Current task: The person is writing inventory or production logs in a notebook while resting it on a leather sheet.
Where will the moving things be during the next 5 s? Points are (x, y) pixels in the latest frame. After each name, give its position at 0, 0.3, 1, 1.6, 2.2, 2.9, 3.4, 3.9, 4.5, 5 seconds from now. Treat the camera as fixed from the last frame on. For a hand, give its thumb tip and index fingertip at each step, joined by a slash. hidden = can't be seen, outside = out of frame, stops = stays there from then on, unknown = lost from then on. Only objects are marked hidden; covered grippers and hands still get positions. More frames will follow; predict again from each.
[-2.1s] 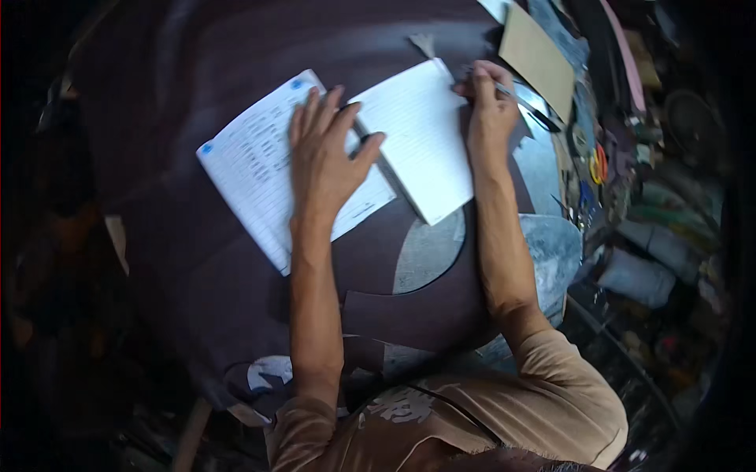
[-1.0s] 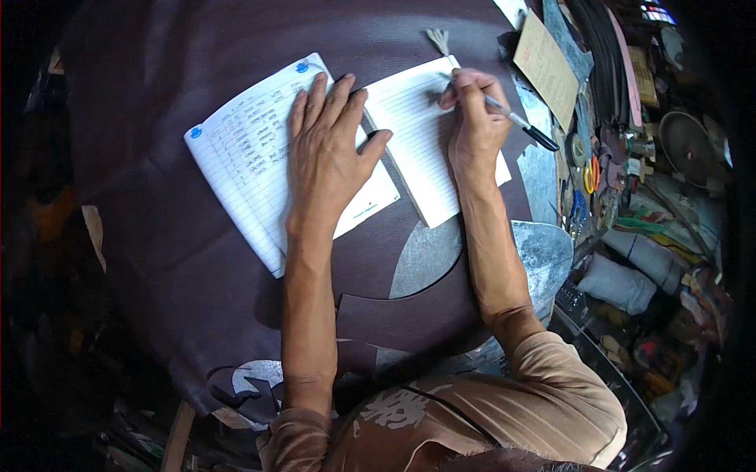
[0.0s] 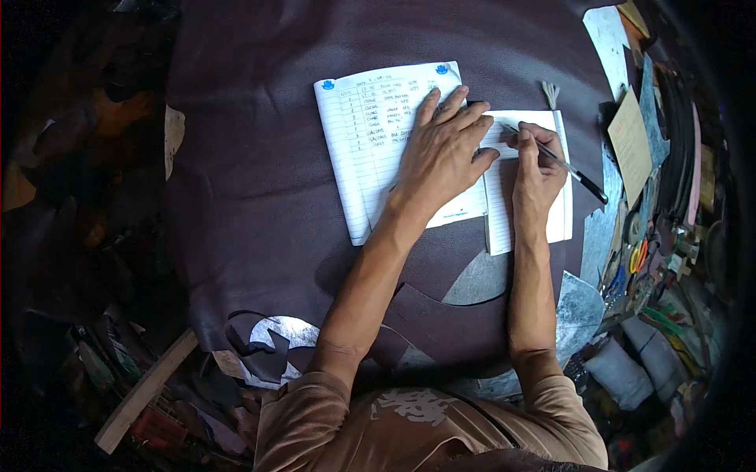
clear ballpoint pen with black cap: (556, 160) (577, 159) (549, 157) (548, 157) (550, 158) (550, 158) (550, 158) (551, 159) (560, 164) (557, 159)
right hand: (522, 132)/(517, 129) (544, 130)/(540, 124) (505, 135)/(502, 137) stops

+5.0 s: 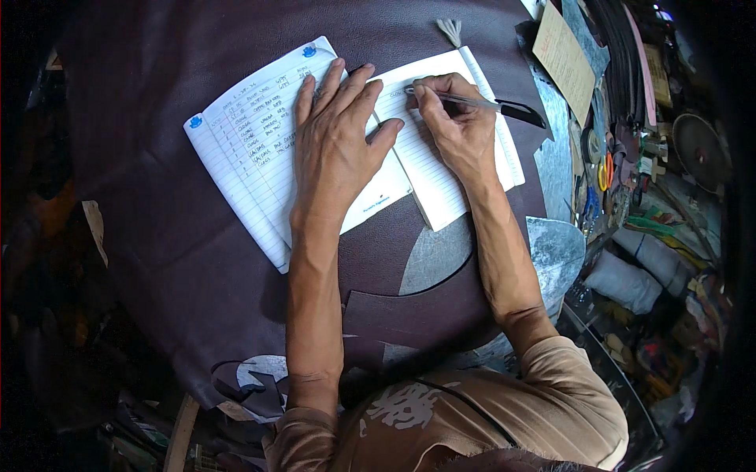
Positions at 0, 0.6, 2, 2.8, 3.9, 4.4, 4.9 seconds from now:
clear ballpoint pen with black cap: (477, 103) (494, 102) (496, 111) (483, 123) (480, 107) (485, 102) (510, 104)
right hand: (419, 90)/(415, 93) (439, 81)/(430, 77) (456, 78)/(450, 69) (440, 86)/(436, 75) (424, 95)/(418, 92) (429, 91)/(423, 92) (459, 77)/(454, 70)

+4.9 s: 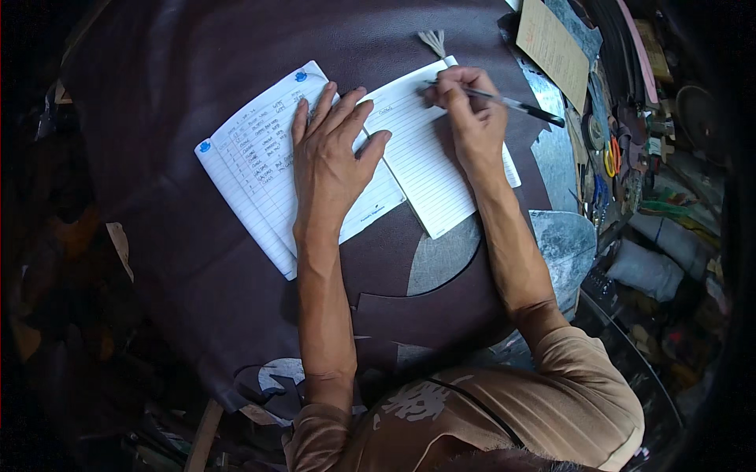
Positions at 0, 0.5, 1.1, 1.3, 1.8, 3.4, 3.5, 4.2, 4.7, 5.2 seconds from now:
clear ballpoint pen with black cap: (497, 100) (469, 104) (481, 100) (466, 108) (470, 104) stops
right hand: (444, 81)/(439, 75) (414, 102)/(412, 104) (426, 91)/(423, 93) (415, 98)/(412, 95) (411, 102)/(410, 100) (418, 99)/(416, 100) stops

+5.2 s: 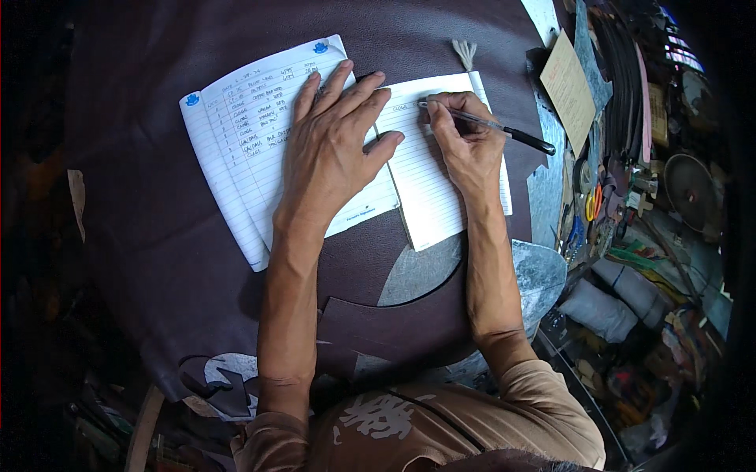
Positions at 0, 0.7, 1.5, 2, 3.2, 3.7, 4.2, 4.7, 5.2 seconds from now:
right hand: (430, 107)/(428, 108) (430, 107)/(428, 107) (432, 107)/(430, 107) (433, 106)/(431, 107) (446, 104)/(441, 103) (448, 104)/(443, 102) (436, 107)/(433, 103) stops

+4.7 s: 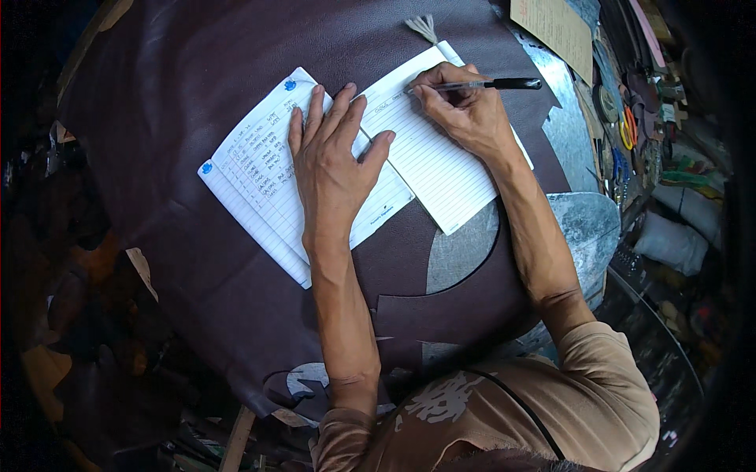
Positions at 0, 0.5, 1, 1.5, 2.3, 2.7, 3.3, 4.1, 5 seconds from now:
clear ballpoint pen with black cap: (475, 85) (478, 86) (475, 86) (477, 87) (520, 68) (516, 63) (517, 58) (502, 76) (489, 76)
right hand: (419, 89)/(417, 89) (421, 87)/(419, 89) (420, 86)/(419, 89) (421, 88)/(421, 89) (465, 56)/(461, 58) (467, 51)/(462, 53) (469, 58)/(467, 66) (448, 68)/(444, 68) (432, 79)/(430, 82)

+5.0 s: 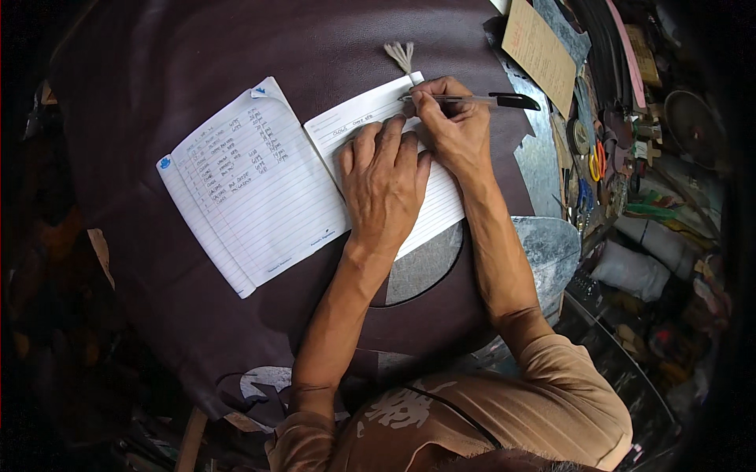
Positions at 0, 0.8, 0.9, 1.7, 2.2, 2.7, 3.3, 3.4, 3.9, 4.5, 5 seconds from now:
clear ballpoint pen with black cap: (470, 99) (467, 103) (467, 103) (465, 104) (462, 106) (459, 105) (464, 102) (472, 98) (507, 103) (477, 116) (466, 107)
left hand: (424, 159)/(410, 135) (424, 161)/(411, 136) (423, 161)/(410, 135) (423, 159)/(411, 137) (420, 160)/(409, 143) (420, 162)/(408, 143) (421, 160)/(409, 142) (417, 156)/(406, 139) (300, 131)/(305, 114) (430, 171)/(425, 156) (425, 167)/(415, 149)
right hand: (415, 95)/(412, 98) (411, 102)/(407, 98) (410, 101)/(407, 99) (408, 102)/(405, 100) (403, 106)/(401, 100) (403, 106)/(401, 101) (408, 101)/(404, 97) (414, 92)/(408, 93) (446, 80)/(441, 78) (418, 101)/(416, 99) (408, 106)/(406, 105)

